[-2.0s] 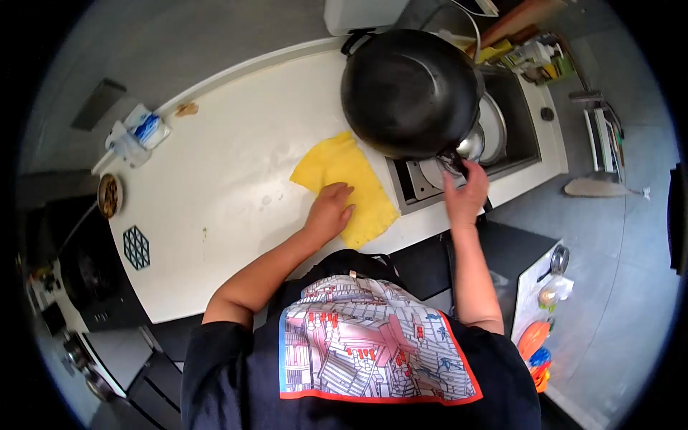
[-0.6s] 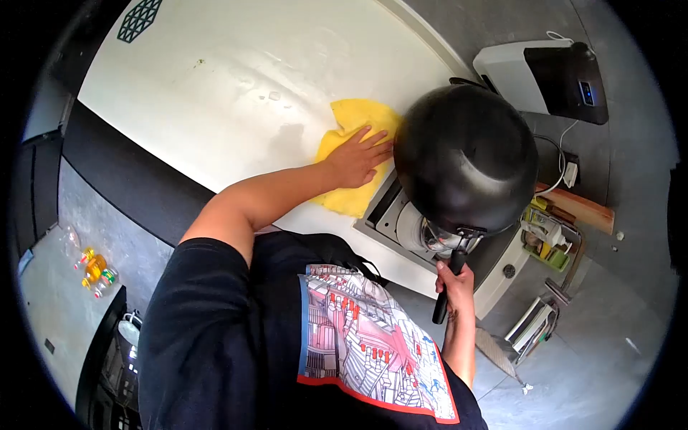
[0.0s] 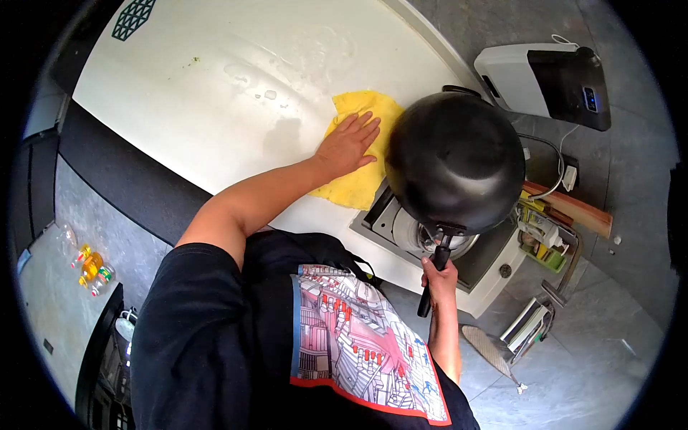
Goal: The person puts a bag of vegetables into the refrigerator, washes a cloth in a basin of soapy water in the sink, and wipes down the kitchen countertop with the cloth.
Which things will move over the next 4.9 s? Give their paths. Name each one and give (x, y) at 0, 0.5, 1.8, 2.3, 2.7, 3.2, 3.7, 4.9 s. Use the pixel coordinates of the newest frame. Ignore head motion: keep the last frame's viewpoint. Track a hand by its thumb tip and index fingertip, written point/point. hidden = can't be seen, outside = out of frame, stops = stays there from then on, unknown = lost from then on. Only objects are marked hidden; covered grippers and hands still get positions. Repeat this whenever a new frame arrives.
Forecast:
yellow cleaning cloth: (355, 148) (374, 143) (352, 168) (405, 112) (432, 86) (439, 80) (404, 56) (386, 47)
black wok: (455, 163) (457, 164) (465, 178) (465, 180) (465, 181) (468, 176) (468, 177) (474, 171)
left hand: (373, 153)/(378, 127) (376, 114)/(384, 112) (354, 187)/(367, 173) (406, 152)/(421, 135) (432, 108)/(449, 95) (443, 93)/(454, 78) (406, 62)/(413, 43) (336, 109)/(358, 98)
right hand: (424, 255)/(428, 258) (426, 259)/(429, 260) (426, 273)/(432, 277) (423, 273)/(429, 278) (422, 272)/(427, 277) (421, 266)/(426, 271) (424, 259)/(429, 266) (436, 255)/(448, 254)

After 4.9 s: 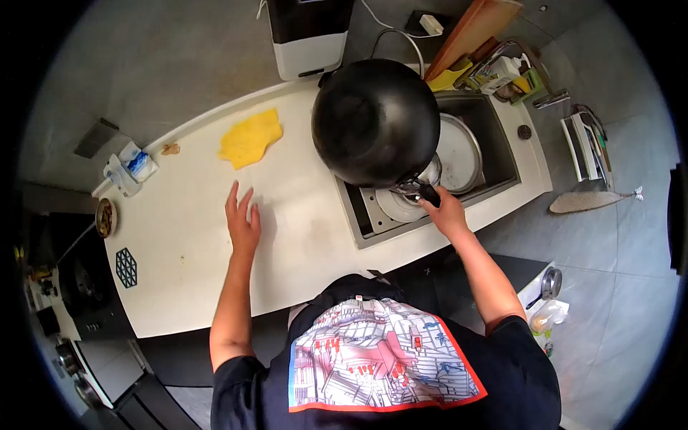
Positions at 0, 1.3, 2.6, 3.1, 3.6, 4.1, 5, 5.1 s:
yellow cleaning cloth: (252, 138) (252, 138) (252, 138) (259, 139) (302, 99) (323, 92) (294, 105) (266, 123)
left hand: (254, 210)/(253, 194) (273, 237)/(277, 220) (194, 326)/(200, 314) (198, 332)/(212, 327) (216, 338)/(227, 333) (200, 331)/(214, 328) stops
right hand: (420, 201)/(431, 189) (418, 201)/(435, 190) (270, 180)/(267, 174) (251, 143)/(262, 124) (298, 94)/(322, 87) (322, 78)/(337, 80) (287, 102)/(302, 95) (261, 120)/(269, 107)

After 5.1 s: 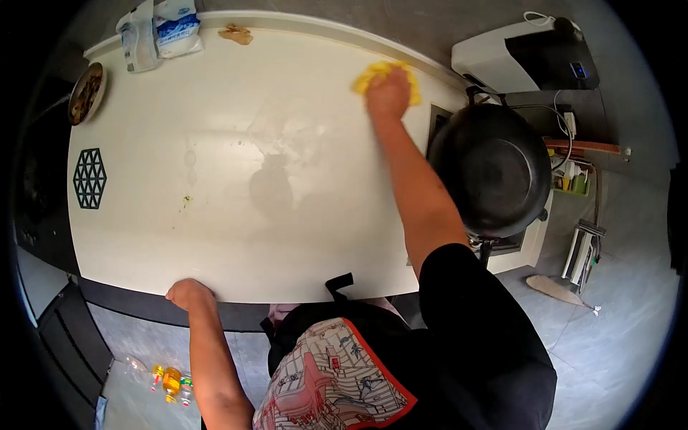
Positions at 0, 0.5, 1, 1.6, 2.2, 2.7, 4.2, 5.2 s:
yellow cleaning cloth: (387, 82) (353, 63) (356, 74) (307, 58) (296, 57) (315, 94) (392, 90) (352, 273)
right hand: (383, 73)/(398, 67) (350, 63)/(349, 55) (382, 54)/(388, 43) (310, 64)/(297, 55) (285, 58)/(276, 48) (330, 97)/(307, 93) (382, 93)/(387, 78) (346, 285)/(345, 267)

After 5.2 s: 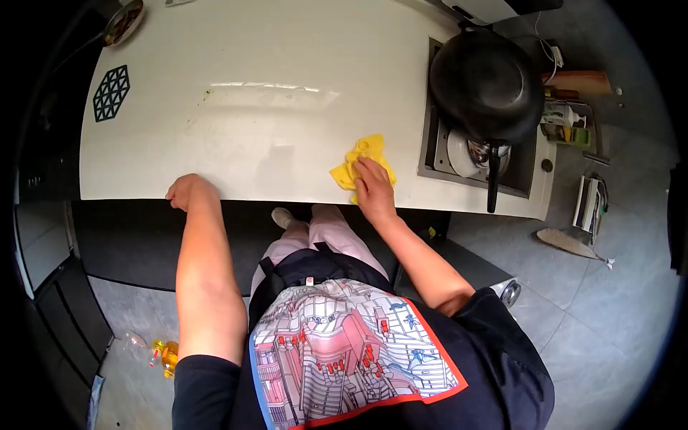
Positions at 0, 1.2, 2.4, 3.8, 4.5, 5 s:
yellow cleaning cloth: (362, 167) (345, 147) (376, 178) (247, 158) (258, 175) (178, 173)
left hand: (171, 195)/(183, 191) (179, 184)/(172, 193) (175, 188)/(177, 194) (167, 195)/(180, 194) (134, 192)/(154, 186) (128, 201)/(151, 191)
right hand: (356, 178)/(356, 159) (338, 159)/(336, 131) (360, 200)/(354, 177) (236, 179)/(226, 154) (258, 199)/(239, 180) (183, 198)/(163, 190)

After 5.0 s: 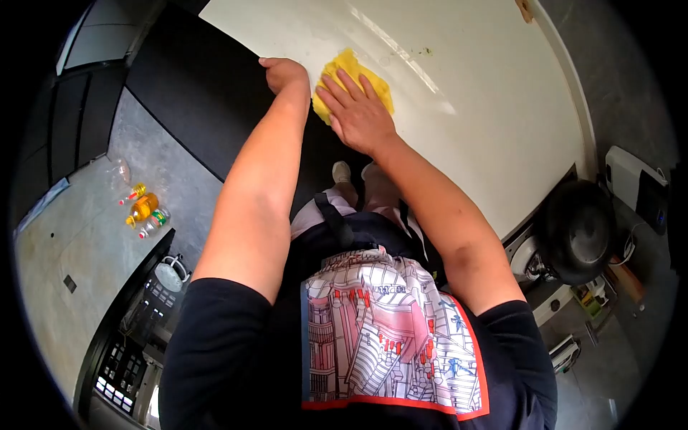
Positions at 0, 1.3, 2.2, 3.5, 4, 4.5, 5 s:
yellow cleaning cloth: (351, 88) (421, 155) (444, 111) (469, 162) (515, 144) (528, 90) (524, 98)
left hand: (259, 59)/(287, 71) (261, 57)/(285, 70) (300, 82)/(316, 95) (303, 83)/(312, 100) stops
right hand: (334, 113)/(322, 87) (404, 165)/(408, 138) (428, 114)/(442, 90) (455, 165)/(473, 142) (498, 124)/(525, 123) (510, 77)/(529, 66) (504, 89)/(527, 76)

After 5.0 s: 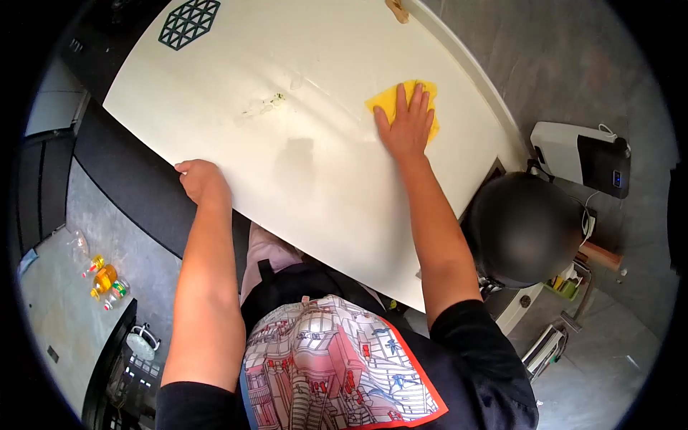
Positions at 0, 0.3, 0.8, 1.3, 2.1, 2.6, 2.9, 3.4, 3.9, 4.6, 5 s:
yellow cleaning cloth: (404, 109) (396, 71) (393, 71) (363, 112) (376, 125) (380, 89) (388, 128) (410, 45) (377, 24) (350, 25) (344, 21)
right hand: (377, 107)/(403, 83) (367, 66)/(392, 46) (371, 75)/(380, 51) (354, 130)/(352, 103) (363, 118)/(365, 99) (368, 93)/(366, 77) (370, 134)/(377, 111) (390, 33)/(410, 21) (360, 22)/(367, 5) (327, 21)/(330, 6) (330, 21)/(325, 6)

